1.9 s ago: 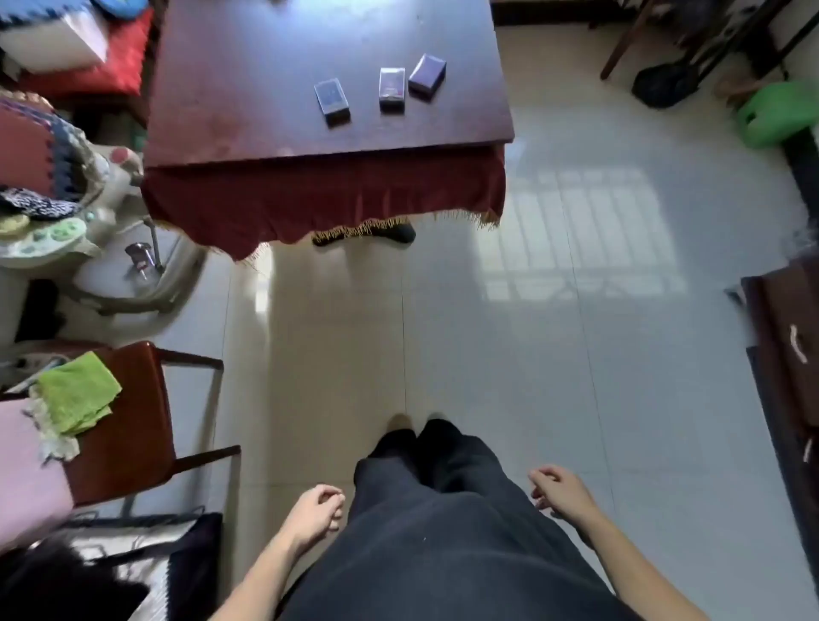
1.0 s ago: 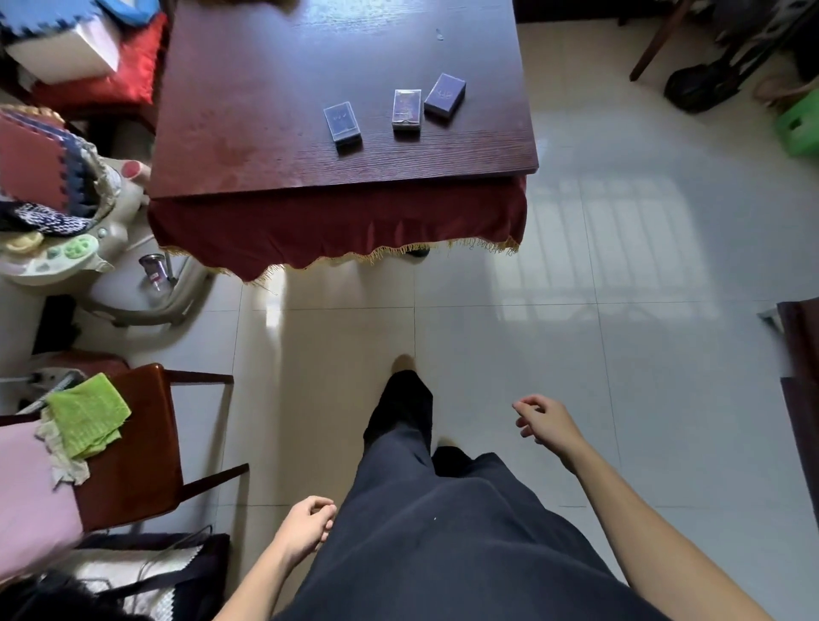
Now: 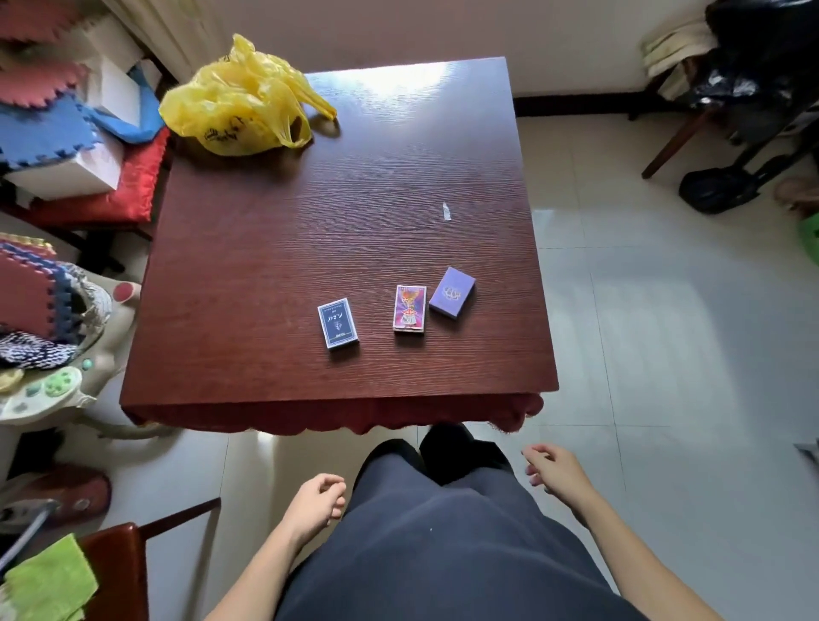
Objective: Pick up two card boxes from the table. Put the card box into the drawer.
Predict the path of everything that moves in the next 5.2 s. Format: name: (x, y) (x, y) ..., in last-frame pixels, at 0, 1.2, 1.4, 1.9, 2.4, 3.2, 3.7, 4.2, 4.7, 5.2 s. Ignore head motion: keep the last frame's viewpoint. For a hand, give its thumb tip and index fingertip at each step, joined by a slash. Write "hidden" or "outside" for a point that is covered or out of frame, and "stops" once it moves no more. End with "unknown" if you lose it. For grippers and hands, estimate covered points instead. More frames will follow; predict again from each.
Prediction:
pink illustrated card box: (409, 309) (415, 308) (410, 307) (381, 378) (384, 392) (567, 568) outside outside outside outside
purple card box: (452, 292) (446, 294) (454, 295) (480, 366) (489, 438) outside outside outside outside outside
left hand: (339, 492)/(343, 493) (407, 334)/(423, 288) (418, 330)/(420, 295) (374, 354)/(388, 378) (394, 353)/(404, 393) (627, 594)/(592, 577) outside outside outside outside
right hand: (527, 456)/(524, 461) (446, 314)/(442, 277) (443, 313)/(447, 284) (494, 353)/(467, 361) (524, 418)/(480, 418) outside outside outside outside outside

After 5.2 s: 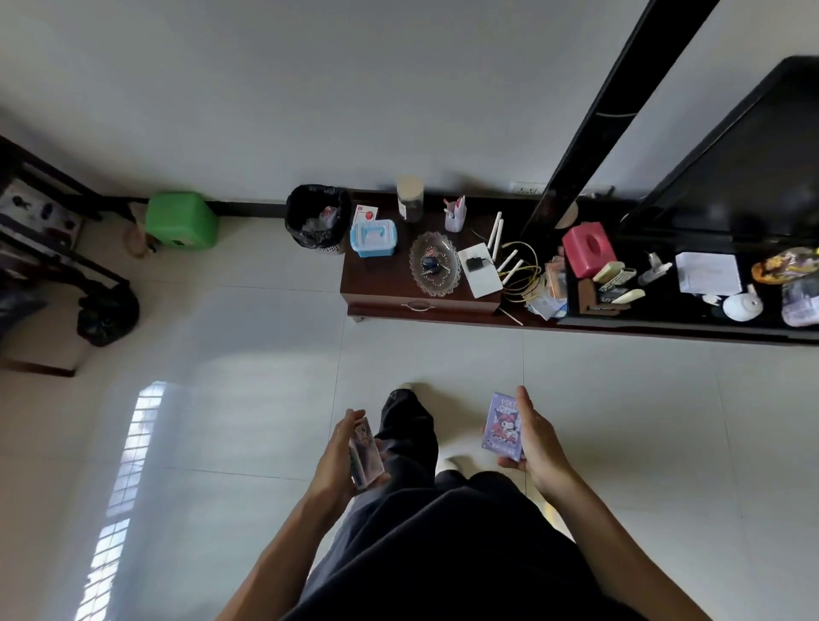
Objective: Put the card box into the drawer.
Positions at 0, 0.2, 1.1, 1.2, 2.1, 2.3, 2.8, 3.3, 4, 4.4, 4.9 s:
pink illustrated card box: (365, 453) (363, 393) (382, 309) (383, 311) (374, 301) (364, 281) stops
purple card box: (503, 426) (495, 383) (465, 294) (457, 295) (418, 289) (394, 283) stops
dark wooden drawer: (418, 306) (418, 306) (418, 306) (418, 306) (418, 306) (418, 306) (418, 306) (418, 306) (420, 306) (420, 309) (418, 334)
left hand: (353, 416)/(371, 422) (357, 351)/(372, 363) (385, 285)/(385, 287) (390, 295)/(386, 289) (377, 301)/(368, 288) (373, 287)/(363, 282) (375, 283)/(358, 278) (372, 276)/(359, 277) (348, 289)/(345, 291) stops
right hand: (519, 393)/(497, 419) (504, 346)/(489, 369) (466, 262)/(461, 281) (455, 266)/(453, 285) (419, 285)/(408, 285) (389, 288)/(390, 276) (385, 286)/(388, 272) (384, 289)/(386, 270) (417, 320)/(420, 315) (418, 323)/(421, 320) (429, 350)/(419, 339)

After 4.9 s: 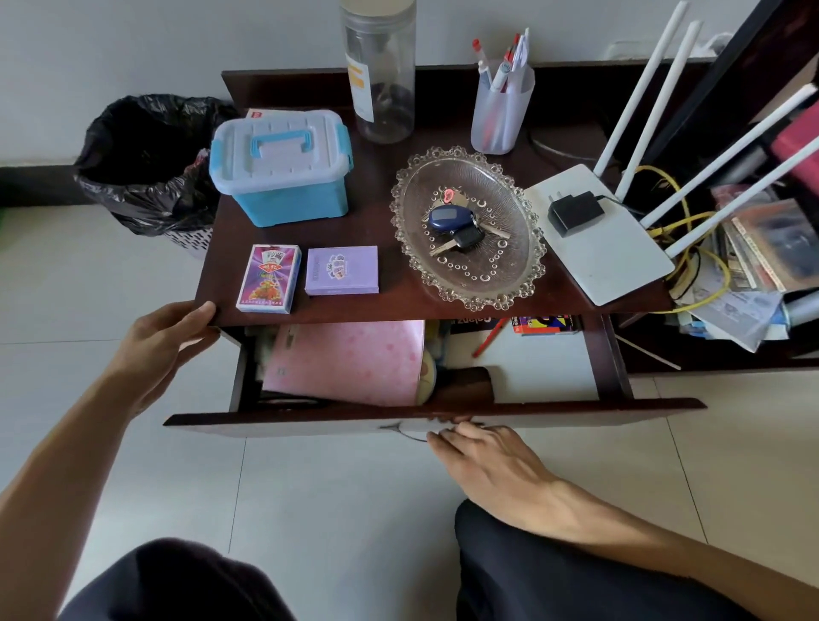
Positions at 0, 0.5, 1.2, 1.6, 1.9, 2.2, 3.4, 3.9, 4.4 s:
pink illustrated card box: (269, 278) (269, 278) (270, 268) (274, 270) (252, 288) (368, 388) (499, 402) (556, 429) (569, 431)
purple card box: (342, 270) (342, 270) (341, 268) (334, 268) (345, 272) (519, 391) (556, 389) (565, 389) (576, 388)
dark wooden drawer: (435, 420) (436, 471) stops
left hand: (209, 307)/(220, 307) (208, 309)/(218, 310) (291, 285)/(232, 264) (295, 293)/(243, 275) (268, 322)/(227, 283) (371, 442)/(370, 376) (500, 432)/(497, 374) (554, 451)/(545, 411) (542, 439)/(543, 402)
right hand: (476, 470)/(441, 438) (475, 534)/(441, 494) (333, 286)/(321, 236) (340, 290)/(328, 251) (343, 300)/(327, 241) (528, 431)/(495, 340) (574, 414)/(552, 371) (578, 395)/(563, 376) (633, 397)/(616, 395)

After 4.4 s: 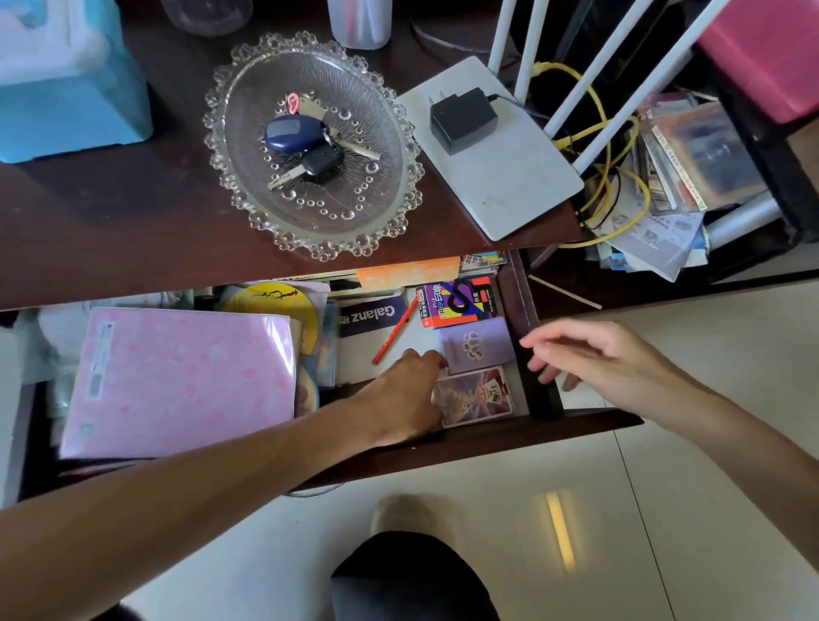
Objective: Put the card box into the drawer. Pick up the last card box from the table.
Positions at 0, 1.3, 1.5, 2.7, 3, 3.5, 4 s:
pink illustrated card box: (472, 396) (493, 396) (493, 396) (493, 396) (493, 396) hidden hidden
left hand: (444, 408)/(447, 364) (461, 372)/(465, 353) (465, 366)/(463, 350) unknown
right hand: (540, 349)/(521, 349) (585, 385)/(577, 417) (587, 387)/(579, 419) unknown

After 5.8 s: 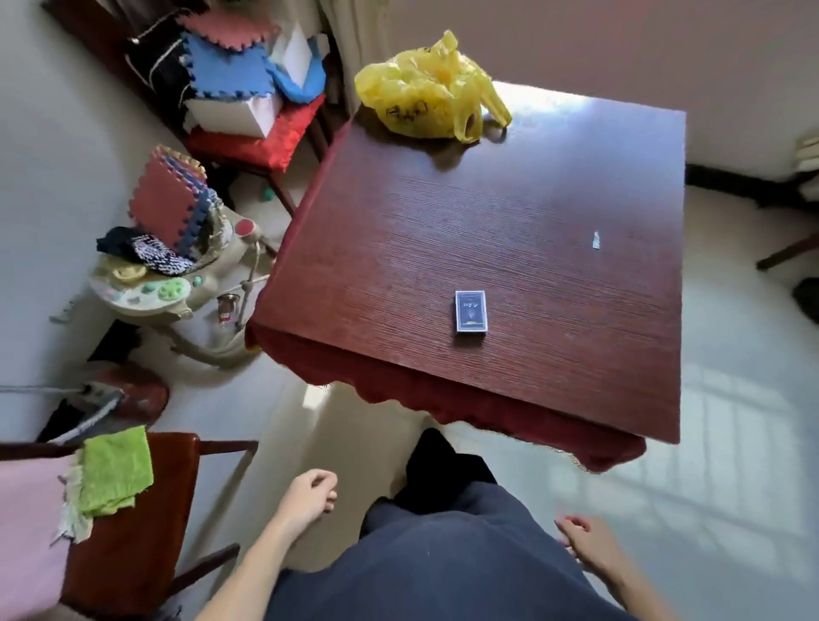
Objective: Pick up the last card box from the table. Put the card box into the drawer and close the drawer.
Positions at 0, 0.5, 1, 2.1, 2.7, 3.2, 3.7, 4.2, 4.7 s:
dark blue card box: (471, 311) (471, 311) (470, 307) (538, 479) outside outside outside outside outside
left hand: (331, 482)/(335, 489) (325, 423)/(329, 427) (299, 400)/(303, 401) (329, 399)/(330, 404) (558, 518)/(554, 518) (616, 532)/(608, 533) outside outside outside
right hand: (564, 537)/(558, 545) (500, 376)/(497, 378) (449, 316)/(472, 289) (541, 469)/(556, 462) outside outside outside outside outside

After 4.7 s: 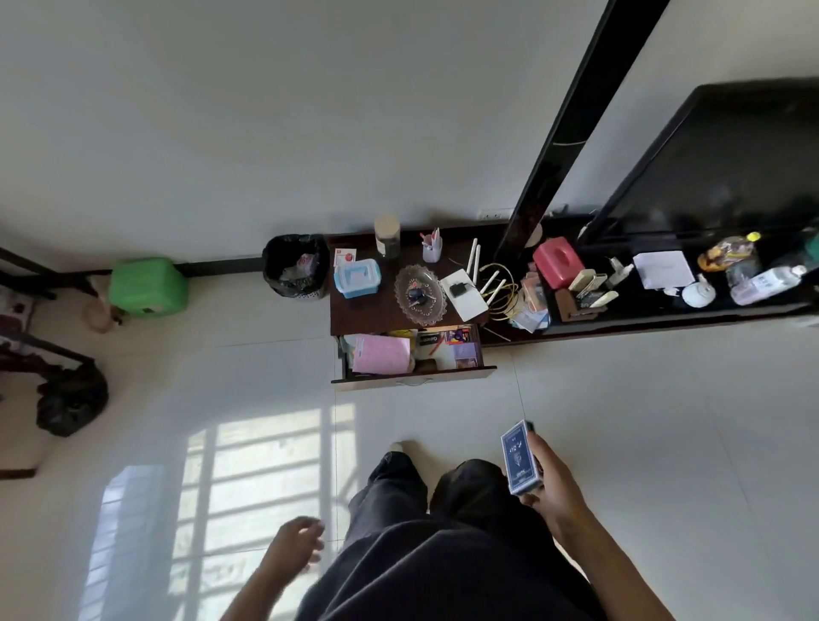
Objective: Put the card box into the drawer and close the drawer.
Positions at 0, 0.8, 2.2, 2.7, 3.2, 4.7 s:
dark blue card box: (521, 458) (527, 333) (457, 358) stops
left hand: (318, 536)/(321, 540) (375, 420)/(378, 426) (409, 379)/(399, 380) (409, 379)/(400, 378) (409, 379)/(400, 379) (348, 377)/(350, 380)
right hand: (525, 439)/(506, 452) (529, 313)/(520, 320) (452, 362)/(451, 345) (462, 368)/(457, 357) (464, 370)/(458, 359) (476, 377)/(471, 373)

